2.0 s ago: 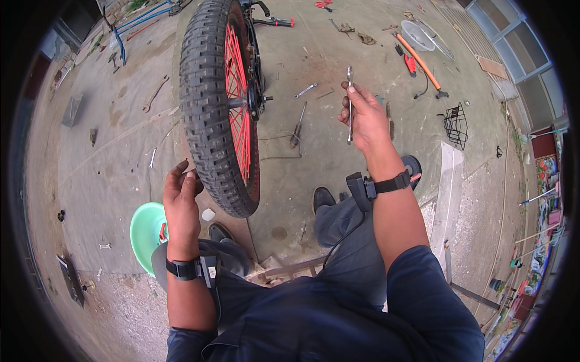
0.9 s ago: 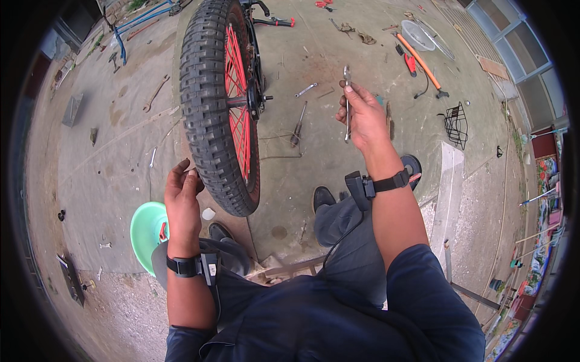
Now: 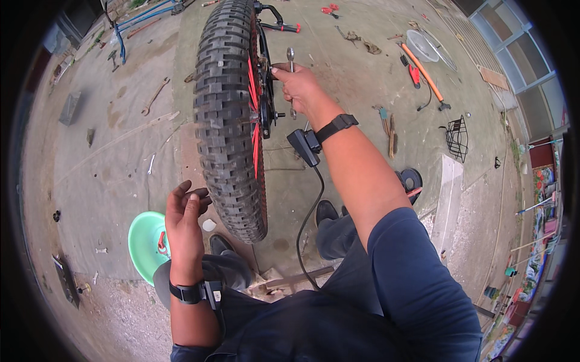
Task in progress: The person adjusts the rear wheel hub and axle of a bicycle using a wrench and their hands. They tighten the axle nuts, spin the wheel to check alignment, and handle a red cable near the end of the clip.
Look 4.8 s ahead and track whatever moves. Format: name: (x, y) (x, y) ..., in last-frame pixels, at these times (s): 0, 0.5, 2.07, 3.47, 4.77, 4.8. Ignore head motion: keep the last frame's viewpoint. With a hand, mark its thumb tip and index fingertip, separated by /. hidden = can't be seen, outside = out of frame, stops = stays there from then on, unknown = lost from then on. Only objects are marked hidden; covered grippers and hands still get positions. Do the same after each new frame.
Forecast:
silver open-end wrench: (292, 83) (288, 82) (356, 166) (355, 159) stops
left hand: (193, 195)/(191, 183) (195, 197)/(191, 184) (193, 198)/(189, 182) (179, 193)/(178, 181) stops
right hand: (272, 69)/(271, 70) (270, 67)/(271, 70) (357, 141)/(350, 139) (354, 140)/(347, 128) (350, 140)/(347, 131) (347, 139)/(344, 131)

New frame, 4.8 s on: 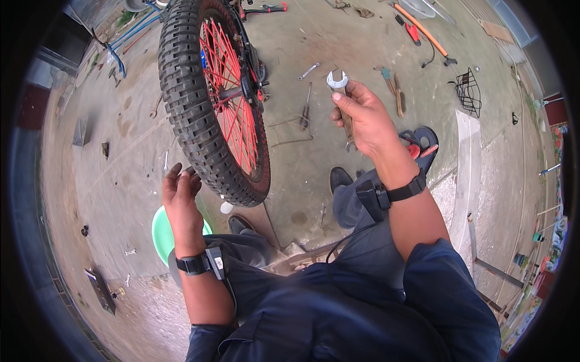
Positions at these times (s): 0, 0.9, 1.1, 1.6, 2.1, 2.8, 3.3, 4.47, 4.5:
silver open-end wrench: (344, 111) (265, 86) (264, 86) (276, 87) (340, 89) (350, 102) (349, 100) (344, 96) (344, 96)
left hand: (183, 173)/(182, 164) (187, 172)/(185, 163) (187, 172)/(186, 163) (186, 161)/(185, 153) (211, 111)/(213, 108) (210, 104)/(218, 104) (209, 110)/(214, 109) (179, 134)/(186, 128) (179, 134)/(186, 128)
right hand: (331, 93)/(329, 87) (242, 74)/(244, 74) (243, 75)/(243, 73) (253, 70)/(252, 62) (318, 69)/(315, 58) (339, 80)/(334, 73) (344, 75)/(340, 72) (351, 63)/(332, 67) (351, 63)/(332, 67)

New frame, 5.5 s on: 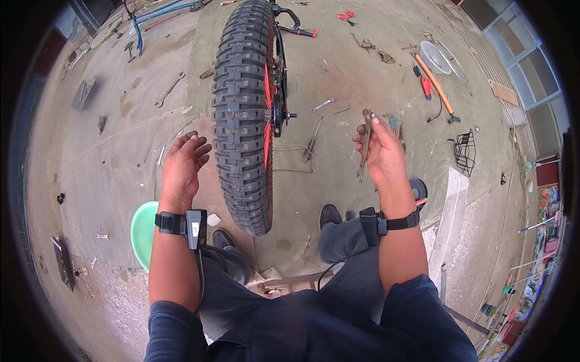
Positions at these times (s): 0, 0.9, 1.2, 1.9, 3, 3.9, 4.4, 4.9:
left hand: (193, 137)/(198, 132) (188, 129)/(194, 126) (186, 128)/(193, 125) (184, 127)/(192, 125) (183, 127)/(191, 124) (182, 128)/(191, 125) (181, 127)/(188, 124) (176, 132)/(183, 128)
right hand: (376, 118)/(364, 114) (385, 121)/(374, 117) (386, 120)/(376, 117) (385, 120)/(376, 116) (384, 120)/(375, 116) stops

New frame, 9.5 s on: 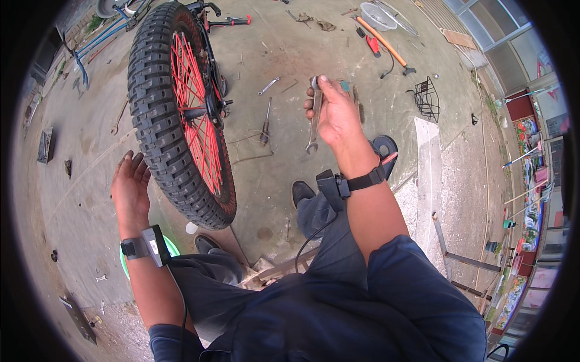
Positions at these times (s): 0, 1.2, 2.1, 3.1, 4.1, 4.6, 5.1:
silver open-end wrench: (314, 115) (314, 114) (313, 115) (320, 120) (329, 119) stops
left hand: (125, 158)/(133, 150) (125, 157)/(133, 149) (128, 153)/(136, 144) (224, 224)/(198, 211) (174, 198)/(157, 187) stops
right hand: (323, 76)/(315, 82) (326, 75)/(308, 82) (324, 77)/(306, 83) (331, 83)/(313, 88) (342, 84)/(324, 88) stops

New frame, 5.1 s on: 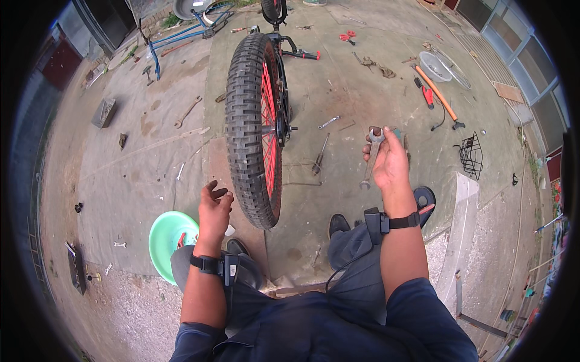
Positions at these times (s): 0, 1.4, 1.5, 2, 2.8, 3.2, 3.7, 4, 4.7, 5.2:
silver open-end wrench: (372, 157) (370, 162) (370, 162) (371, 162) (369, 162) (370, 162) (371, 161) (372, 159) (369, 160) (357, 159)
right hand: (387, 128)/(371, 130) (383, 127)/(370, 130) (383, 126)/(370, 130) (383, 127)/(370, 130) (383, 127)/(369, 130) (381, 127)/(369, 129) (380, 128)/(370, 128) (381, 128)/(370, 127) (390, 125)/(370, 129) (362, 129)/(353, 129)

